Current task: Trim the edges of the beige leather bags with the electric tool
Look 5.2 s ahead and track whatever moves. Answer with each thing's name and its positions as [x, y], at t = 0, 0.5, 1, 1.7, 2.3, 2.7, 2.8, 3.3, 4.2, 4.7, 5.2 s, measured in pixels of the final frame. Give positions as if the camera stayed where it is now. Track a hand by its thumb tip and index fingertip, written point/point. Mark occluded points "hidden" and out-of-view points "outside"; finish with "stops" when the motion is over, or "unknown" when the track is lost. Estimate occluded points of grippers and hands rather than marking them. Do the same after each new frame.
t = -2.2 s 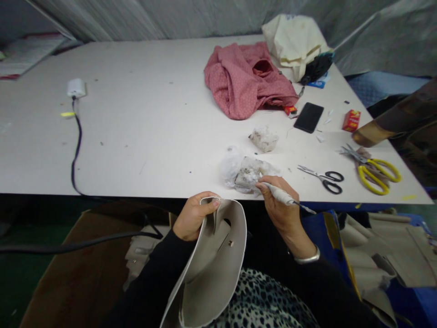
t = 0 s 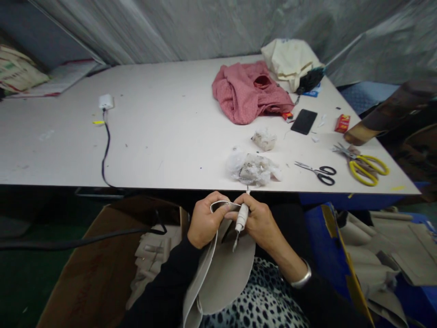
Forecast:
beige leather bag: [222, 264] [216, 309] [201, 252] [195, 244] [194, 247] [190, 249] [187, 248] outside [198, 258] [214, 237] [222, 229]
white wrapped pen-shaped tool: [242, 217] [232, 233] [280, 254] [228, 248] [239, 238] [248, 241] [254, 248] [264, 276] [265, 212] [295, 188] [288, 185]
left hand: [233, 204]/[232, 209] [217, 219]/[222, 224] [150, 240]/[151, 245] [154, 240]/[155, 246] [153, 242]/[152, 246] [143, 250]/[141, 256] [136, 256]/[135, 264] [46, 290]/[66, 285] [230, 210]/[233, 206] [236, 195]/[234, 197] [242, 190]/[237, 194]
right hand: [226, 212]/[234, 212] [219, 221]/[222, 221] [258, 237]/[262, 234] [227, 248]/[225, 246] [231, 243]/[233, 238] [231, 240]/[242, 236] [234, 244]/[246, 243] [231, 268]/[249, 261] [251, 199]/[253, 196] [276, 175]/[272, 171] [269, 174]/[266, 173]

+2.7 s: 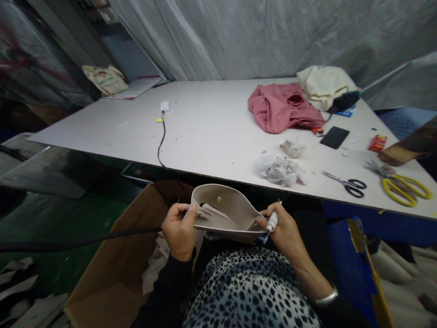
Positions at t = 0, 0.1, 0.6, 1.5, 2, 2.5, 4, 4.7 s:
beige leather bag: [225, 214] [224, 212] [213, 261] [233, 220] [244, 211] [250, 208] [255, 218] [251, 211]
white wrapped pen-shaped tool: [273, 220] [279, 224] [291, 233] [292, 196] [321, 184] [315, 181] [307, 178] [322, 175]
left hand: [193, 205]/[191, 209] [189, 208]/[187, 214] [153, 201]/[159, 204] [261, 192]/[263, 190] [265, 185]/[262, 186] [270, 183]/[264, 186] [277, 192]/[275, 194] [271, 185]/[268, 187]
right hand: [258, 217]/[267, 216] [262, 218]/[272, 220] [264, 223]/[278, 223] [281, 184]/[282, 184] [304, 171]/[300, 170] [297, 171]/[294, 171] [290, 176]/[286, 186] [306, 168]/[299, 173]

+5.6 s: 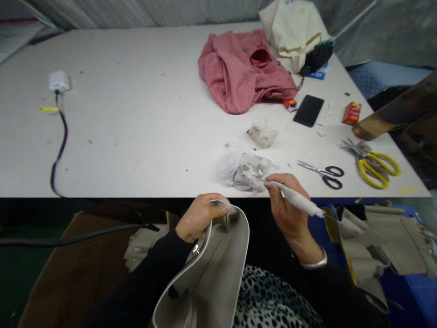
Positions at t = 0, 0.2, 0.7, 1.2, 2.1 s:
beige leather bag: [207, 272] [208, 274] [209, 274] [209, 275] [216, 324]
white wrapped pen-shaped tool: [298, 200] [281, 198] [280, 198] [273, 206] [250, 251]
left hand: [235, 209]/[229, 209] [237, 211]/[232, 209] [239, 212]/[233, 209] [237, 209]/[231, 209] [230, 233]/[232, 234]
right hand: [265, 183]/[263, 185] [257, 197]/[254, 206] [253, 198]/[252, 207] [246, 205]/[246, 211] [229, 245]/[231, 236]

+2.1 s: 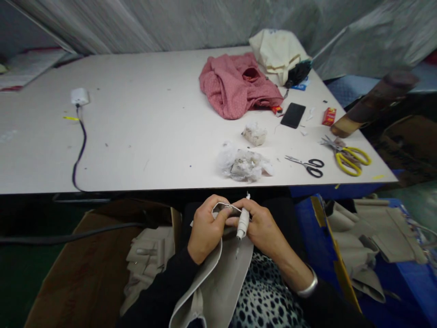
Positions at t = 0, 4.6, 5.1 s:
beige leather bag: [217, 273] outside outside
white wrapped pen-shaped tool: [244, 221] outside [263, 299]
right hand: [227, 217]/[228, 211] outside/[236, 269] [225, 289]/[236, 268]

